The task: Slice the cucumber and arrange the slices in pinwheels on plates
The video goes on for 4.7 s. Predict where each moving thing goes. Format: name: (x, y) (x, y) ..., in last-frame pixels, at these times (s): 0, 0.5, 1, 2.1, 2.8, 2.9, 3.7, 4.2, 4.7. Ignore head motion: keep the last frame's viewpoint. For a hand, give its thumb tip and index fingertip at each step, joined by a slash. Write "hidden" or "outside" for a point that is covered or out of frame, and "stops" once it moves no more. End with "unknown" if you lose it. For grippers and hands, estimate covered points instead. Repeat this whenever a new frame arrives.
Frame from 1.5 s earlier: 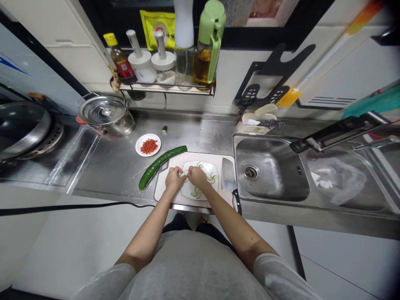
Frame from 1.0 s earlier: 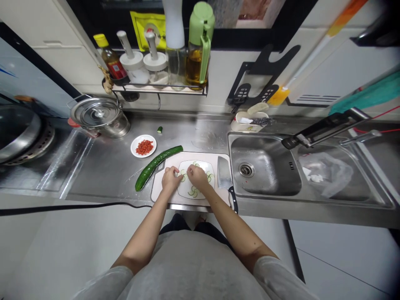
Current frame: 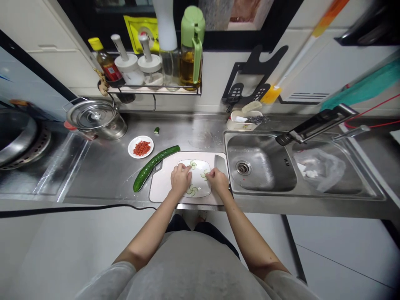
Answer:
left hand: (190, 173)/(191, 167) (193, 173)/(194, 165) (194, 173)/(194, 165) (193, 169)/(193, 165) (202, 180)/(205, 175) stops
right hand: (207, 174)/(210, 176) (207, 174)/(210, 176) (207, 174)/(210, 176) (213, 169)/(216, 173) (207, 173)/(211, 175) (207, 173)/(210, 175) (208, 173)/(210, 173) (209, 171)/(211, 173) (213, 168)/(216, 172)

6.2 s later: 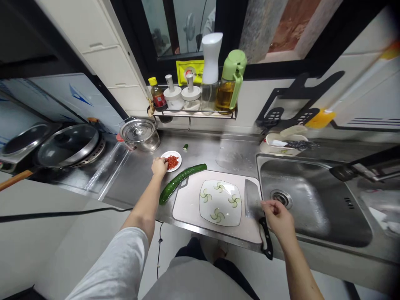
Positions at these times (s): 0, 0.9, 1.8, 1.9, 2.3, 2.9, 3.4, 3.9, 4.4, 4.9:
small red goji berry: hidden (197, 172) (222, 187) stops
left hand: (167, 162)/(167, 161) (197, 172)/(196, 171) (205, 189)/(203, 185) (204, 190)/(202, 186) (204, 193)/(204, 189) (203, 193)/(203, 190) (198, 189)/(198, 185) (164, 166)/(163, 163) (169, 164)/(169, 163) (171, 164)/(170, 164)
right hand: (262, 201)/(264, 204) (226, 187)/(225, 189) (225, 186)/(224, 187) (224, 186)/(223, 188) (221, 186)/(221, 189) (221, 186)/(221, 187) (229, 181)/(228, 182) (245, 186)/(246, 189) (246, 188)/(248, 191) (247, 192)/(249, 194)

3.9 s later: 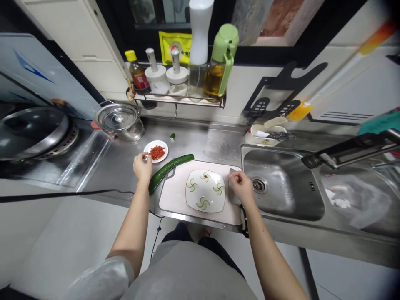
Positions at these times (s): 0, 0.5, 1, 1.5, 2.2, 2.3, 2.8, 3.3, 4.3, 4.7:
small red goji berry: hidden hidden hidden (189, 168) (209, 191) (209, 192) (224, 190) (218, 190) stops
left hand: (149, 156)/(148, 153) (155, 154)/(155, 152) (157, 154)/(156, 154) (188, 167)/(187, 167) (211, 192)/(209, 192) (210, 192)/(209, 192) (205, 193)/(207, 189) stops
right hand: (230, 174)/(231, 177) (231, 177)/(232, 179) (231, 180)/(233, 182) (219, 181)/(219, 183) (212, 192)/(211, 194) (212, 192)/(211, 194) (225, 189)/(225, 192) (221, 190)/(220, 191) stops

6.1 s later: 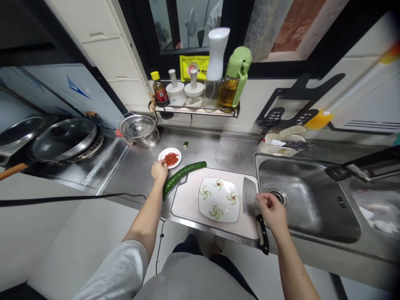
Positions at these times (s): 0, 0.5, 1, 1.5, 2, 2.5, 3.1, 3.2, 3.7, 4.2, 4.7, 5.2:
small red goji berry: hidden hidden hidden (200, 175) (210, 187) (219, 199) (215, 211) stops
small red goji berry: hidden hidden hidden hidden hidden (201, 190) (194, 197) (194, 197) (193, 198) (193, 198) (194, 198) (197, 198)
left hand: (165, 163)/(165, 162) (168, 161)/(168, 161) (169, 159)/(168, 161) (200, 174)/(200, 176) (210, 187)/(210, 187) (202, 190)/(201, 189) (195, 197)/(194, 196) (195, 197)/(194, 196) (195, 198)/(193, 197) (195, 198)/(194, 197) (195, 198)/(194, 197) (198, 198)/(197, 196)
right hand: (258, 197)/(258, 197) (256, 199)/(256, 200) (252, 200)/(251, 200) (226, 195)/(226, 196) (213, 187)/(212, 187) (220, 199)/(220, 200) (218, 212)/(217, 215) (218, 212)/(217, 215) (218, 212)/(217, 213) (218, 214)/(217, 214) (218, 212)/(217, 214) (220, 203)/(218, 204)

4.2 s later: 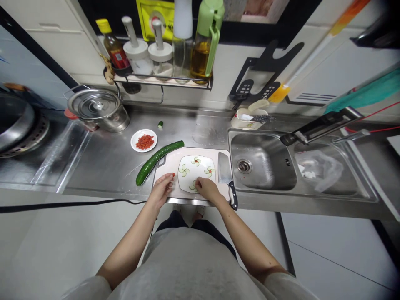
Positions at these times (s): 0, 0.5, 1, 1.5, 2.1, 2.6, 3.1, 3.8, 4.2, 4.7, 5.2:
small red goji berry: (173, 176) (174, 175) (177, 174) (189, 175) (192, 181) (193, 182) (188, 168) (182, 170) stops
left hand: (174, 175)/(174, 174) (175, 175)/(174, 174) (178, 174)/(177, 174) (187, 177)/(186, 177) (191, 184)/(190, 186) (191, 186)/(190, 188) (182, 180)/(182, 180) (178, 184)/(177, 184) stops
right hand: (198, 186)/(197, 186) (198, 185)/(197, 187) (199, 176)/(197, 177) (188, 177)/(188, 179) (193, 184)/(191, 185) (192, 186)/(191, 187) (190, 169)/(190, 171) (186, 169)/(186, 171) stops

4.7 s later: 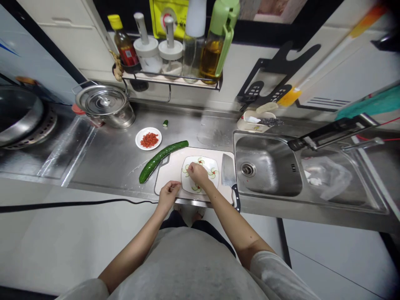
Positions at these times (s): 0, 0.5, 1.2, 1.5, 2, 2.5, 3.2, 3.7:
white square plate: (199, 175) (199, 175) (199, 175) (199, 175) (200, 176) (204, 182) (205, 192) (207, 190)
small red goji berry: (188, 171) (188, 171) (197, 180) stops
left hand: (181, 184)/(181, 184) (181, 185)/(181, 185) (179, 185)/(176, 180) (182, 185)/(177, 178) (186, 185)/(184, 179) (186, 193)/(183, 185) (186, 204)/(183, 194) (187, 200)/(184, 191)
right hand: (190, 169)/(190, 170) (190, 169)/(190, 170) (218, 173)/(218, 174) (221, 187)/(221, 184) (217, 187)/(217, 184) (223, 194)/(225, 192) (225, 206)/(227, 203) (224, 201)/(224, 197)

